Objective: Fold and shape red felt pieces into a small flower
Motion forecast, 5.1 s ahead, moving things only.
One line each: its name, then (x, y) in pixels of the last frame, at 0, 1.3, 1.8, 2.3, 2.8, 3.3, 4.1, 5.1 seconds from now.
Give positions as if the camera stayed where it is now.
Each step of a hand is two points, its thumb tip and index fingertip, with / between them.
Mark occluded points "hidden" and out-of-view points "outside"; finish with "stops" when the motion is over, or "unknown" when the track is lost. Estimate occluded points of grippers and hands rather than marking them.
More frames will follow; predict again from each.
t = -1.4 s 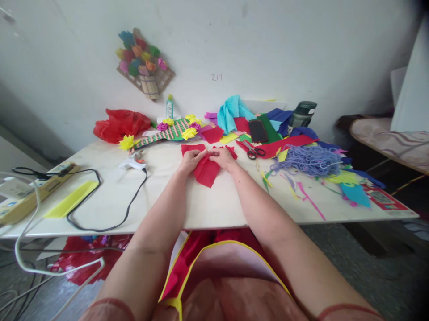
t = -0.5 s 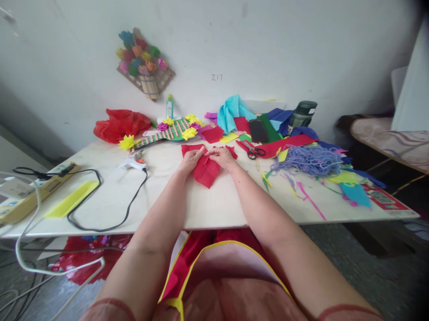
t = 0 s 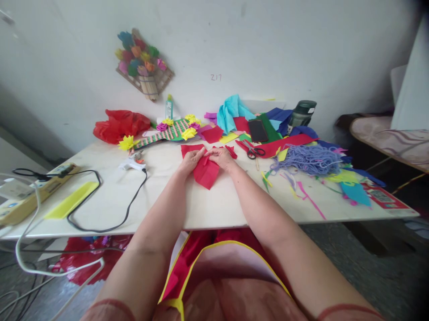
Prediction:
red felt piece: (206, 171) (208, 170) (208, 171) (208, 171) (208, 170) (207, 168) (208, 170) (204, 161)
left hand: (206, 149)/(204, 159) (208, 153)/(201, 160) (208, 153)/(201, 160) (208, 152)/(201, 160) (207, 151)/(195, 159) (200, 147)/(196, 158) (206, 151)/(199, 160) (195, 144)/(192, 154)

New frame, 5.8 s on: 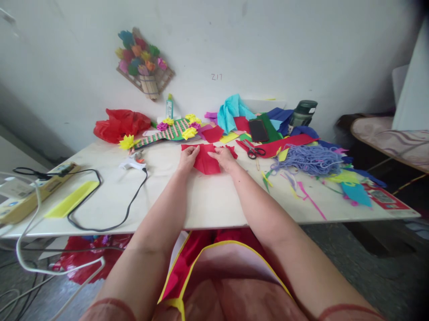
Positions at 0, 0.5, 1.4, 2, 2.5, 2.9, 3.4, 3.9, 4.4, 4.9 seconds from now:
left hand: (201, 146)/(199, 154) (202, 148)/(200, 153) (202, 149)/(201, 153) (201, 149)/(201, 152) (204, 152)/(200, 155) stops

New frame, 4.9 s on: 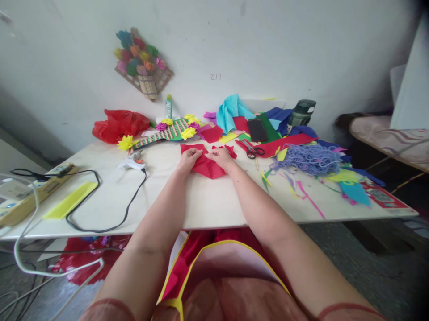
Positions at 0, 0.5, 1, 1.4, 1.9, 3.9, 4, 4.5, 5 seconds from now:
red felt piece: (208, 168) (209, 169) (209, 170) (208, 164) (207, 163) (203, 155) stops
left hand: (205, 151)/(201, 155) (202, 147)/(202, 155) (207, 152)/(201, 158) (202, 147)/(198, 153) (201, 147)/(196, 154) (195, 145)/(188, 156) (197, 146)/(189, 157) (196, 145)/(190, 156) (196, 145)/(193, 153)

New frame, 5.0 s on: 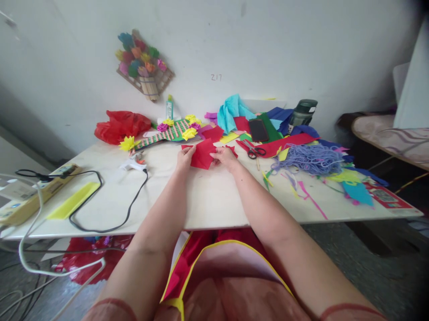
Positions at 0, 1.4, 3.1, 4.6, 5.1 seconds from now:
red felt piece: (203, 155) (206, 161) (208, 163) stops
left hand: (197, 146)/(194, 153) (198, 154)/(198, 151) (203, 155)/(203, 147) (203, 156)/(201, 156) (203, 156)/(201, 158)

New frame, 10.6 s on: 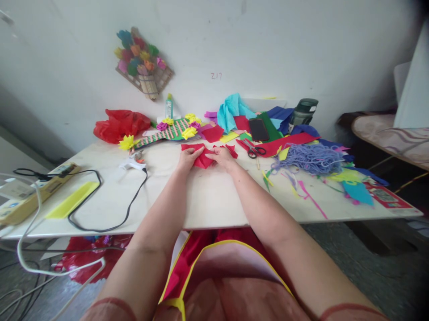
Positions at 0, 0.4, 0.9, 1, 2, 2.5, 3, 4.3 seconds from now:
right hand: (204, 155)/(206, 154) (204, 152)/(206, 154) (205, 151)/(207, 157) (208, 151)/(206, 149) (198, 162)/(195, 161) (200, 161)/(200, 161) (201, 159)/(206, 161) unknown

